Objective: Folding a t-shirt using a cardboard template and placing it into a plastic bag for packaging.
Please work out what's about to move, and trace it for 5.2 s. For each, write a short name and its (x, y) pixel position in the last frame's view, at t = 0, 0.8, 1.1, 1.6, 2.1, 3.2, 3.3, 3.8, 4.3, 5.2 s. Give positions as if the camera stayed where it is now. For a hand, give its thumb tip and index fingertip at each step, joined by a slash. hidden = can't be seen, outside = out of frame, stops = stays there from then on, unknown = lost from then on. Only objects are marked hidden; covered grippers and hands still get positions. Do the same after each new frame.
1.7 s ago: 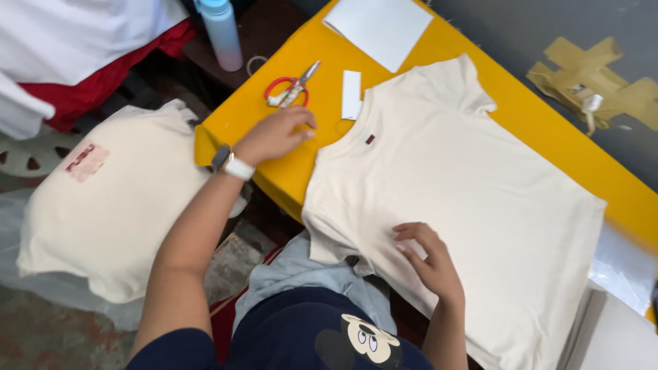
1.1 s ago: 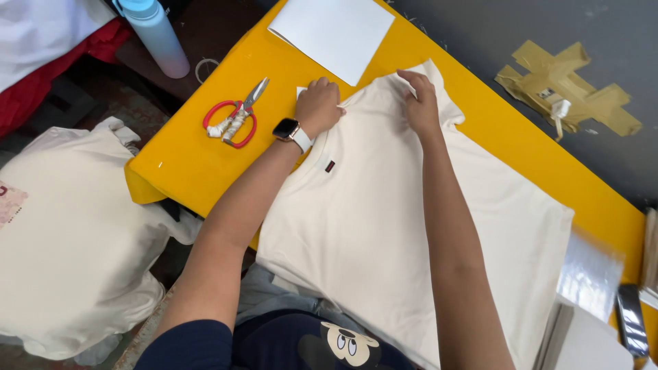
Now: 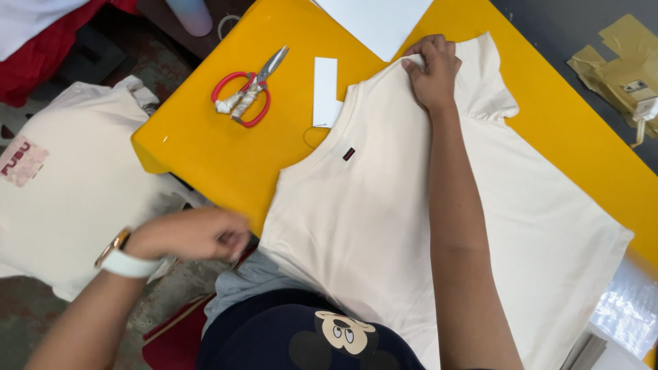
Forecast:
cream t-shirt: (437, 221) (426, 218) (426, 217) (426, 205) (430, 208) (428, 216) (428, 212) (418, 169) (434, 221) (440, 224)
left hand: (225, 253)/(234, 259) (333, 125)/(335, 130) (235, 193)/(222, 194) (378, 84)/(374, 57) (387, 114)/(390, 83) (393, 114)/(398, 85) (388, 101)/(393, 70) (421, 128)/(425, 113) (271, 247)/(267, 233) (356, 217)/(355, 214)
right hand: (404, 62)/(407, 55) (406, 60)/(409, 54) (406, 58)/(409, 53) (410, 46)/(409, 43) (408, 49)/(418, 40) (552, 305)/(580, 298) (526, 338)/(558, 329) outside outside outside

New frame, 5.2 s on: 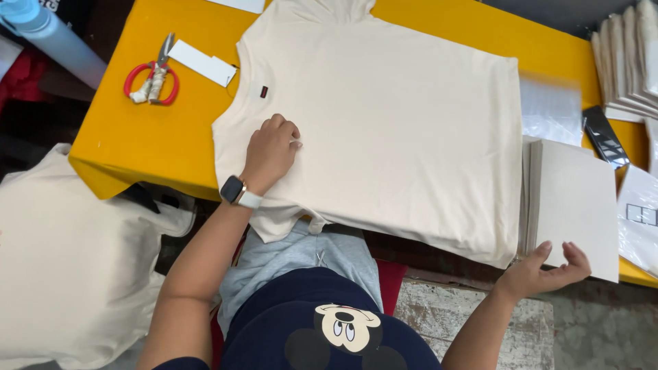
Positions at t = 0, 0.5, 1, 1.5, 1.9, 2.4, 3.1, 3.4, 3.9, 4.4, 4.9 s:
grey cardboard template sheet: (578, 211) (573, 211) (569, 209) (561, 176) (561, 176) (561, 176) (561, 176) (561, 176) (570, 213) (593, 179) (294, 131)
left hand: (296, 143)/(294, 141) (120, 278)/(120, 279) (249, 25)/(247, 34) (253, 30)/(245, 21) (246, 30)/(240, 18) (244, 35)/(237, 32) (264, 40)/(251, 21) (259, 32)/(253, 19) (229, 7)/outside (210, 76)/(213, 61) (246, 134)/(241, 101)
right hand: (550, 246)/(565, 250) (547, 230)/(591, 231) (523, 227)/(563, 217) (420, 131)/(424, 111) (278, 24)/(265, 4) (277, 27)/(263, 6) (277, 28)/(262, 7) (278, 28)/(269, 0) (531, 199)/(574, 204) (584, 211)/(588, 186) (319, 107)/(322, 79)

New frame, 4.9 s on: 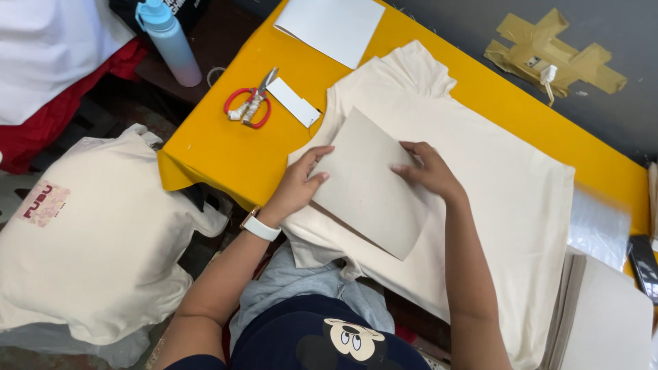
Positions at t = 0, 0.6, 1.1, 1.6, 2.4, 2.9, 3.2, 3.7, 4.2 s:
cream t-shirt: (437, 206) (437, 206) (437, 206) (429, 181) (436, 186) (438, 183) (449, 178) (443, 170) (439, 180)
grey cardboard template sheet: (368, 183) (357, 147) (355, 148) (355, 145) (361, 146) (362, 144) (364, 133) (379, 128) (383, 128)
left hand: (326, 175)/(332, 146) (300, 117)/(297, 123) (310, 131)/(304, 131) (302, 246)/(296, 231) (317, 272)/(320, 245) (316, 272)/(322, 245) (369, 163)/(341, 179) (358, 114)/(346, 116) (362, 113)/(347, 118)
right hand: (395, 168)/(402, 142) (352, 158)/(354, 127) (342, 174)/(339, 140) (343, 184)/(336, 146) (346, 182)/(338, 147) (352, 191)/(340, 152) (353, 185)/(340, 154) (379, 175)/(371, 147) (445, 323)/(478, 299)

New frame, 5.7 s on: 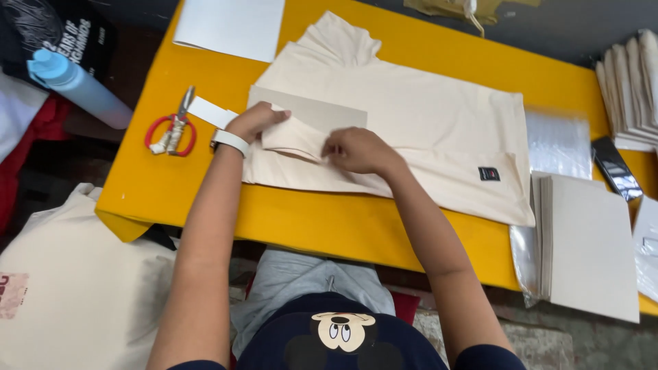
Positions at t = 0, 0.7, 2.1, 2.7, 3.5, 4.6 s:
cream t-shirt: (396, 134) (387, 141) (377, 130) (379, 159) (379, 155) (388, 157)
left hand: (292, 114)/(275, 109) (242, 179)/(209, 152) (288, 132)/(283, 108) (262, 91)/(241, 82) (313, 133)/(299, 105) (289, 130)/(297, 127)
right hand: (329, 157)/(327, 155) (294, 146)/(276, 141) (326, 57)/(333, 52) (284, 207)/(299, 202) (471, 128)/(476, 124) (365, 178)/(360, 175)

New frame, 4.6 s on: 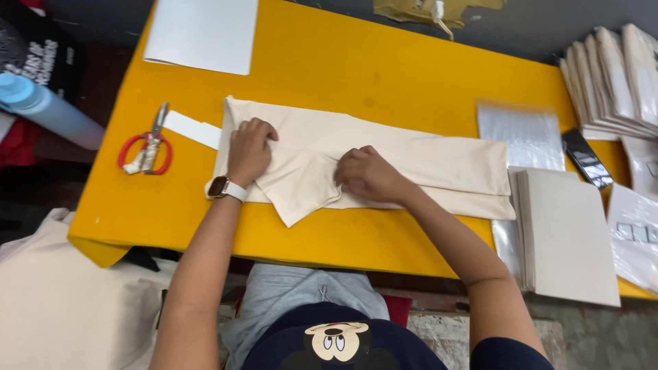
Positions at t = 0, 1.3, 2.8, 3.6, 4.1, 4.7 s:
cream t-shirt: (365, 164) (363, 168) (359, 163) (329, 160) stops
left hand: (265, 144)/(274, 140) (250, 105)/(251, 101) (285, 134)/(271, 113) (253, 140)/(245, 113) (260, 142)/(268, 122) (361, 200)/(360, 199)
right hand: (343, 187)/(338, 184) (273, 154)/(267, 139) (267, 168)/(268, 148) (469, 167)/(470, 149) (483, 190)/(487, 184) (474, 212)/(468, 206)

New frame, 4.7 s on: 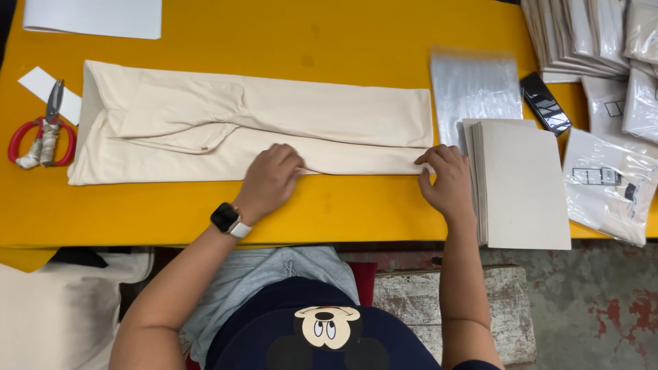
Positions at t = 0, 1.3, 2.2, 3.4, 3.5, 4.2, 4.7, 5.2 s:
left hand: (301, 171)/(301, 169) (319, 176)/(322, 176) (319, 172)/(319, 175) (320, 175)/(324, 176) (326, 182)/(334, 175) (318, 169)/(327, 153) (300, 177)/(301, 169) (302, 191)/(311, 178)
right hand: (425, 171)/(418, 165) (421, 132)/(415, 118) (420, 136)/(429, 126) (418, 117)/(434, 115) (411, 117)/(433, 121) (429, 69)/(418, 67) (400, 146)/(395, 123) (429, 131)/(429, 117)

